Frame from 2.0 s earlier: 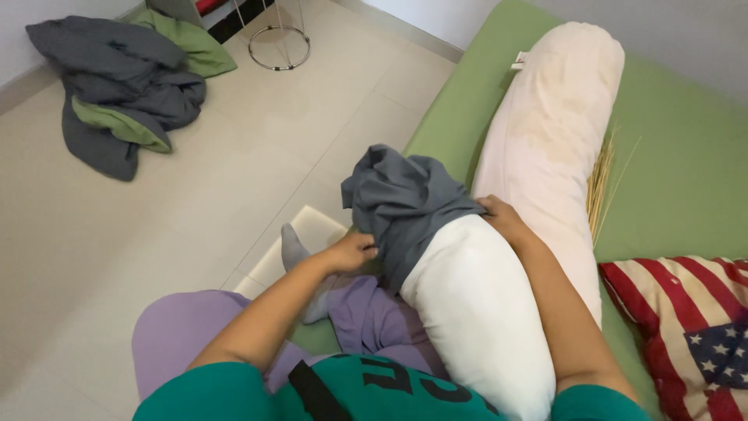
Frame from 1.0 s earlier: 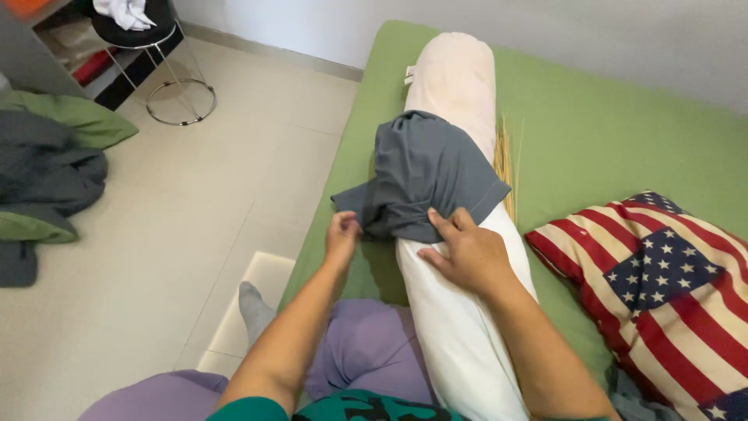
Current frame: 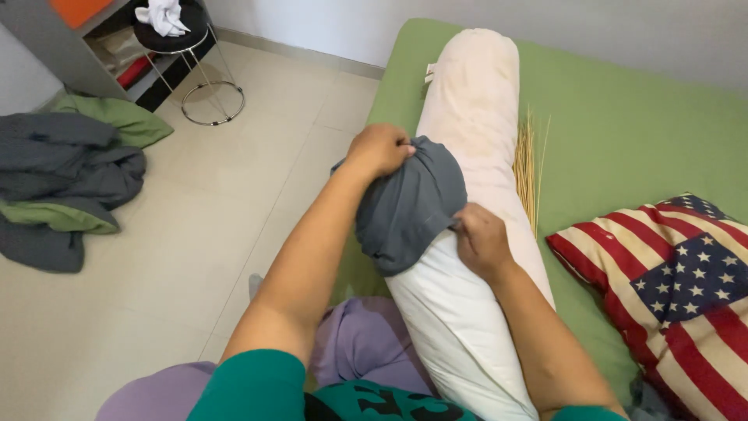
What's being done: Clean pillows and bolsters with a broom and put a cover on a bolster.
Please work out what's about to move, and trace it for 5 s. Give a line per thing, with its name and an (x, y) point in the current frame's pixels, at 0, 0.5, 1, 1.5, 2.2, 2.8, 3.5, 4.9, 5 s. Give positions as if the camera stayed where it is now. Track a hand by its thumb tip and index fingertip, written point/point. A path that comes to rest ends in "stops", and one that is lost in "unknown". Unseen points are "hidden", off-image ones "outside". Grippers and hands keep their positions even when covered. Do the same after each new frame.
white bolster: (446, 298) (443, 303) (436, 310) (447, 324) (443, 303) (437, 312) (440, 315) (461, 335) (469, 329)
dark gray bolster cover: (409, 201) (382, 193) (376, 222) (384, 244) (389, 205) (385, 217) (390, 212) (393, 231) (394, 226)
left hand: (413, 150)/(405, 147) (445, 235)/(440, 229) (366, 179)/(360, 174) (353, 174)/(348, 181) (364, 207)/(348, 206) (378, 202)/(375, 194) (367, 202)/(345, 170) (335, 167)/(330, 173) (325, 168)/(321, 175)
right hand: (461, 217)/(458, 214) (448, 227)/(444, 218) (430, 172)/(427, 174) (430, 252)/(456, 241) (427, 219)/(454, 157) (413, 218)/(421, 180) (430, 226)/(438, 207) (453, 291)/(446, 277) (475, 234)/(477, 206)

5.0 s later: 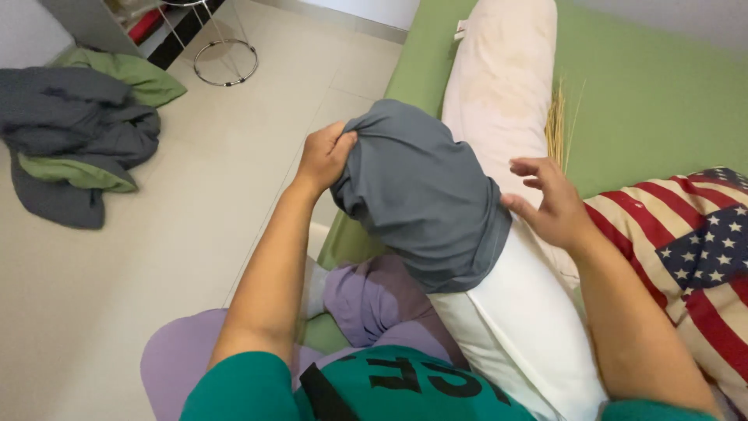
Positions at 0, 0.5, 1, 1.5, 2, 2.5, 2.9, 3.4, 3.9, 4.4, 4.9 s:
white bolster: (491, 298) (538, 299) (487, 261) (481, 278) (473, 289) (480, 293) (502, 274) (465, 280) (459, 287) (464, 285) (467, 277)
dark gray bolster cover: (418, 196) (453, 195) (456, 123) (441, 137) (417, 193) (410, 193) (464, 206) (426, 225) (415, 230) (420, 222) (433, 218)
left hand: (352, 136)/(347, 143) (372, 149)/(370, 131) (441, 194)/(450, 155) (475, 224)/(475, 217) (442, 153)/(446, 127) (340, 124)/(352, 130) (373, 173)/(373, 166) (359, 237)/(354, 236) (362, 219)/(356, 212) (335, 204)/(335, 192) (362, 235)/(363, 229)
right hand: (502, 206)/(507, 177) (551, 242)/(545, 206) (458, 210)/(458, 196) (493, 173)/(503, 137) (459, 229)/(463, 222) (479, 266)/(475, 248) (469, 142)/(463, 113) (423, 179)/(423, 167) (410, 186)/(403, 171) (428, 162)/(432, 166) (447, 162)/(455, 159)

